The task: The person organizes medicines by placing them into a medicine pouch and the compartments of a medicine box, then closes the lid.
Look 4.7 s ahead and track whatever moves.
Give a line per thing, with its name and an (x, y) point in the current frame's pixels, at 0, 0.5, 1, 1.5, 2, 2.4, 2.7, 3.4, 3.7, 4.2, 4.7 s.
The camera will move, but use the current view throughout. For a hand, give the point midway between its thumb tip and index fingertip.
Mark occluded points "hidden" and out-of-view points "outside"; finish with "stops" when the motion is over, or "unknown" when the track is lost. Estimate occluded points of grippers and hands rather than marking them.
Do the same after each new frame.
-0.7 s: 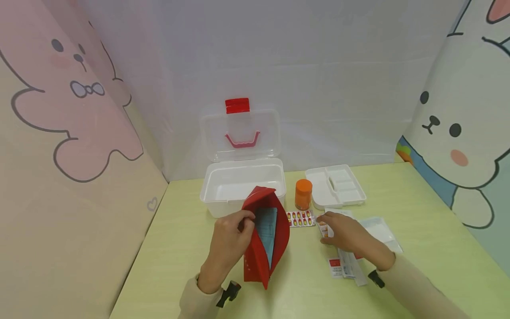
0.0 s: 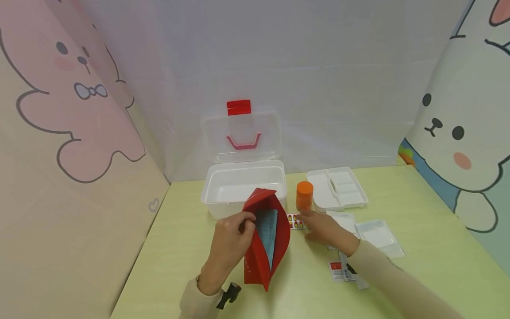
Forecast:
blister pack of red and yellow capsules: (298, 221) (295, 222) (294, 229) (295, 224) (303, 203) (304, 202) (300, 215) (279, 217) (276, 219) hidden hidden
left hand: (251, 221) (251, 222) (251, 222) (249, 223) (249, 222) (251, 221) (254, 220) (262, 219) (264, 221) (265, 222) (259, 219)
right hand: (300, 227) (298, 230) (300, 233) (302, 227) (307, 204) (309, 200) (303, 210) (282, 223) (278, 226) (274, 232) (278, 220)

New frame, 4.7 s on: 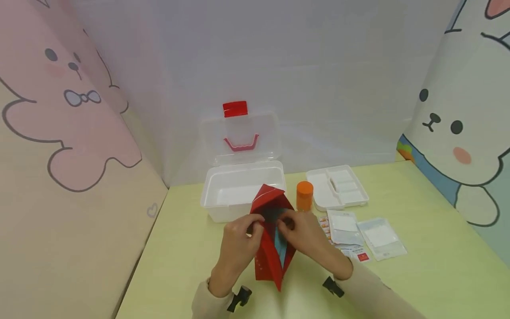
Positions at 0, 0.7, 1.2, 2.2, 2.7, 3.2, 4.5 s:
orange pill bottle: (304, 196) (304, 196) (302, 198) (310, 184) (306, 196) (288, 219) hidden
left hand: (260, 222) (252, 221) (253, 222) (251, 220) (251, 217) (260, 219) (273, 224)
right hand: (279, 222) (303, 183) (300, 189) (313, 174) (314, 181) (291, 201) (276, 219)

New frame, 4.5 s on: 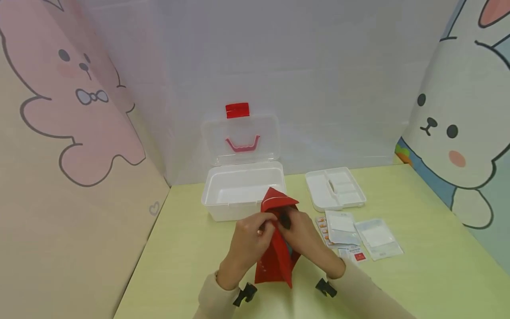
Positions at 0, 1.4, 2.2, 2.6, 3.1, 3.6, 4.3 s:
blister pack of orange pills: (324, 231) (324, 231) (323, 227) (321, 226) (323, 227) (319, 226) (318, 221)
white gauze packet: (341, 227) (341, 227) (341, 227) (338, 214) (354, 223) (357, 227) (357, 227)
white gauze packet: (378, 237) (378, 237) (378, 237) (378, 237) (389, 236) (397, 237) (397, 237)
left hand: (272, 221) (260, 216) stops
right hand: (275, 217) (317, 205) (321, 226) (318, 224) (324, 228) (322, 231) (325, 227)

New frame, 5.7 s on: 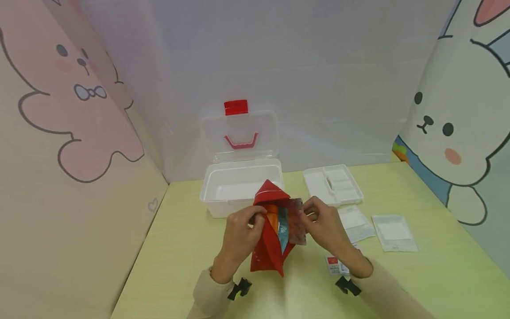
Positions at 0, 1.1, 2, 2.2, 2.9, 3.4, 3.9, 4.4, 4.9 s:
red zippered medicine pouch: (273, 230) (274, 230) (275, 227) (276, 228) (278, 227) (280, 227) (283, 228) (283, 226) (283, 222)
orange pill bottle: (273, 217) hidden (275, 214) (274, 214) (275, 217) (279, 224) (283, 226) (285, 219) (285, 221)
blister pack of orange pills: (296, 222) (286, 222) (287, 227) (285, 227) (287, 227) (291, 230) (293, 236) (289, 238) (289, 237)
left hand: (263, 214) (272, 216) (264, 213) (264, 213) (263, 213) (260, 213) (269, 217) (278, 218) (276, 211)
right hand: (300, 214) (284, 222) (293, 215) (299, 214) (300, 223) (304, 219) (303, 219) (297, 220) (298, 221)

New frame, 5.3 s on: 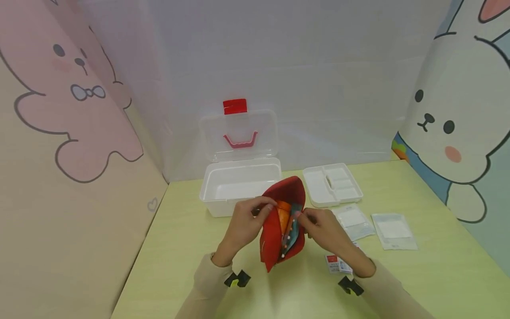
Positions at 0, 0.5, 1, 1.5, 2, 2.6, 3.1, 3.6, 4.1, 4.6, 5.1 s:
red zippered medicine pouch: (283, 222) (282, 221) (280, 225) (276, 224) (281, 225) (285, 216) (297, 193) (306, 185) (306, 188) (306, 188) (302, 185)
orange pill bottle: (283, 220) (281, 220) (282, 228) (280, 226) (285, 230) (287, 216) (300, 190) (304, 184) (308, 187) (309, 186) (299, 185)
blister pack of orange pills: (288, 236) (285, 235) (286, 241) (284, 239) (292, 242) (276, 229) (283, 201) (287, 189) (292, 194) (294, 193) (299, 192)
left hand: (273, 207) (269, 202) (271, 199) (268, 195) (272, 202) (263, 195) (243, 192) (264, 195) (268, 199) (265, 200) (260, 200)
right hand: (300, 222) (311, 196) (302, 199) (296, 195) (311, 183) (330, 178) (354, 164) (356, 164) (356, 167) (357, 167) (351, 170)

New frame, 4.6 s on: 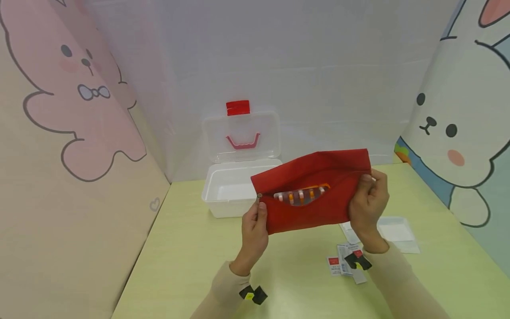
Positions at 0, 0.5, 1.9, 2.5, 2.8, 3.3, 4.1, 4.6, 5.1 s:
red zippered medicine pouch: (312, 191) (308, 189) (296, 181) (299, 184) (301, 185) (303, 185) (309, 192) (310, 192) (294, 191)
orange pill bottle: (315, 190) (305, 188) (296, 183) (300, 186) (303, 187) (306, 188) (315, 196) (317, 196) hidden
blister pack of orange pills: (300, 196) (305, 195) (312, 184) (316, 188) (318, 190) (321, 192) hidden hidden hidden
right hand: (364, 171) (357, 174) (287, 199) (276, 202) (275, 202) (276, 201) (276, 202) (279, 203) (296, 197)

